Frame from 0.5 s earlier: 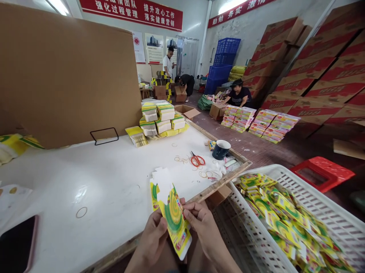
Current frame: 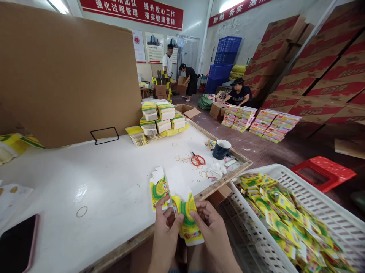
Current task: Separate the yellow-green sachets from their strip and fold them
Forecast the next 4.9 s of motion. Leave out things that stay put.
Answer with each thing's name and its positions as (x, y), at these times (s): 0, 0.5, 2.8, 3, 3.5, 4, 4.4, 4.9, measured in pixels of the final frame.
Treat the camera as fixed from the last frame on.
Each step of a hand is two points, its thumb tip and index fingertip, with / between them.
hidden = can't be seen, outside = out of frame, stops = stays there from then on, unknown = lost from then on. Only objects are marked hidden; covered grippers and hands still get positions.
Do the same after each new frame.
small stack of flat yellow-green cartons: (159, 188) (159, 188) (159, 188) (154, 199) (152, 209) (141, 186) (142, 187) (155, 190)
yellow-green carton: (186, 212) (198, 243) hidden hidden hidden hidden hidden hidden
left hand: (183, 211)/(171, 195) (195, 247)/(190, 227) (158, 187)/(154, 183) (159, 188)/(160, 187) (155, 202)/(157, 208) (143, 181)/(141, 179) (139, 183)/(136, 183) (155, 183)/(151, 182)
right hand: (191, 211)/(191, 208) (201, 224)/(199, 236) unknown

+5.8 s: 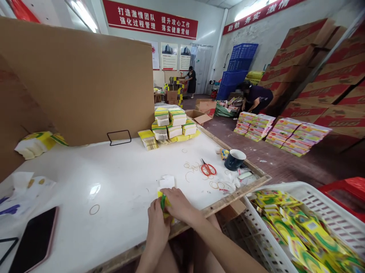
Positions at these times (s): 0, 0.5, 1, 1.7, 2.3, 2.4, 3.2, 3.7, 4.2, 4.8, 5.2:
yellow-green carton: (166, 199) (168, 209) (188, 224) (205, 241) (203, 244) (203, 245) (334, 214) (334, 263) hidden hidden hidden
yellow-green carton: hidden hidden (169, 198) (169, 198) (169, 198) (169, 198) (170, 198) (192, 208) (186, 234) (186, 244) (187, 242)
left hand: (167, 217)/(164, 198) (166, 208)/(165, 198) (184, 213)/(184, 206) (201, 237)/(192, 212) (197, 233)/(196, 215) (199, 236)/(198, 218) (169, 220)/(173, 201) (178, 236)/(187, 227) (182, 229)/(187, 217) (182, 222)/(192, 227) (186, 226)/(189, 220)
right hand: (169, 206)/(160, 192) (168, 200)/(166, 190) (195, 216)/(193, 213) (205, 219)/(202, 224) (204, 230)/(200, 216) (204, 230)/(201, 219) (271, 207)/(270, 201) (198, 209)/(190, 211) (192, 223)/(186, 225) (196, 230)/(189, 213) (198, 224)/(197, 215)

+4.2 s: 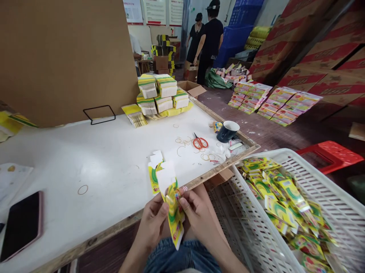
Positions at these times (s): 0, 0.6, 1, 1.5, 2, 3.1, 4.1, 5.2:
yellow-green carton: (173, 209) (172, 218) (173, 215) (176, 202) (183, 219) (193, 222) hidden hidden
yellow-green carton: (155, 173) (155, 173) (155, 173) (155, 173) (155, 173) (155, 173) (159, 168) (168, 192)
left hand: (169, 205)/(175, 192) (169, 198)/(179, 200) (173, 201)/(177, 193) (173, 205)/(160, 183) (180, 223)/(174, 197) (190, 212)/(188, 191) (158, 191)/(162, 177) (165, 192)/(171, 181)
right hand: (180, 197)/(174, 198) (183, 203)/(176, 188) (186, 197)/(185, 189) (184, 202)/(182, 186) (189, 202)/(183, 205) (196, 199)/(193, 196) (167, 176)/(168, 168) (173, 190)/(172, 189)

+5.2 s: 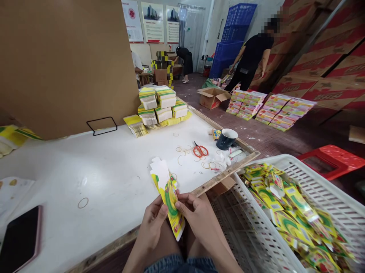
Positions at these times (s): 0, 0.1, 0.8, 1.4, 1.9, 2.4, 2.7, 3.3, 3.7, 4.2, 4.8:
yellow-green carton: (170, 203) (172, 203) (177, 212) (183, 225) (186, 229) hidden hidden hidden hidden hidden hidden
yellow-green carton: hidden hidden (162, 176) (162, 176) (162, 176) (164, 179) (163, 178) (162, 177) (161, 177) (164, 191) (176, 213)
left hand: (167, 203)/(173, 191) (167, 202)/(172, 192) (172, 216)/(167, 191) (179, 220)/(178, 201) (181, 219)/(178, 198) (168, 198)/(168, 182) (164, 197)/(167, 189) (163, 199)/(167, 187) (153, 188)/(151, 177) (163, 190)/(167, 185) (170, 214)/(168, 192)
right hand: (175, 201)/(174, 200) (176, 202)/(175, 203) (184, 209)/(182, 190) (189, 208)/(182, 203) (187, 205)/(184, 201) (251, 182)/(250, 178) (200, 189)/(196, 191) (169, 185)/(169, 177) (171, 179)/(172, 179) (170, 195)/(171, 199) (181, 200)/(176, 190)

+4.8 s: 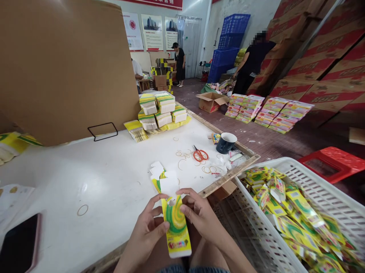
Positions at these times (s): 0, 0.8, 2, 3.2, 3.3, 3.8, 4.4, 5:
yellow-green carton: (176, 218) (180, 230) hidden hidden hidden hidden hidden hidden
yellow-green carton: (158, 177) (158, 177) (163, 185) (164, 204) (166, 203) (163, 205) (169, 213) (177, 234)
left hand: (170, 220)/(169, 197) (176, 222)/(175, 199) (168, 201)/(165, 186) (164, 208)/(170, 196) (168, 204)/(172, 196) (162, 199)/(164, 197) (166, 212)/(157, 191) (174, 223)/(174, 202)
right hand: (181, 205)/(177, 196) (183, 212)/(181, 200) (220, 185)/(220, 182) (175, 204)/(175, 198) (174, 204)/(174, 202) (173, 211)/(175, 216) (177, 205)/(176, 189) (188, 207)/(177, 203)

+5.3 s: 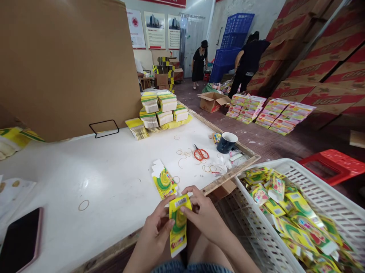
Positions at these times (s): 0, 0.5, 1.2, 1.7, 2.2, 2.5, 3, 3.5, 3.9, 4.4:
yellow-green carton: (179, 224) (192, 222) hidden hidden hidden hidden hidden hidden hidden hidden
yellow-green carton: (164, 180) (164, 180) (165, 181) (163, 179) (166, 181) (168, 189) (171, 195) (177, 211) (182, 220) (180, 217)
left hand: (176, 217)/(176, 196) (186, 214)/(185, 195) (167, 198)/(165, 187) (164, 199)/(162, 182) (161, 189)/(156, 178) (161, 188)/(167, 180) (168, 188)/(167, 181) (174, 213)/(169, 190) (179, 219)/(172, 187) (179, 212)/(178, 190)
right hand: (181, 209)/(179, 197) (193, 200)/(190, 198) (196, 187)/(193, 188) (171, 187)/(170, 181) (175, 177)/(175, 175) (175, 183)/(174, 184) (176, 191)/(176, 196) (183, 200)/(180, 187) (188, 193)/(183, 189) (183, 202)/(181, 191)

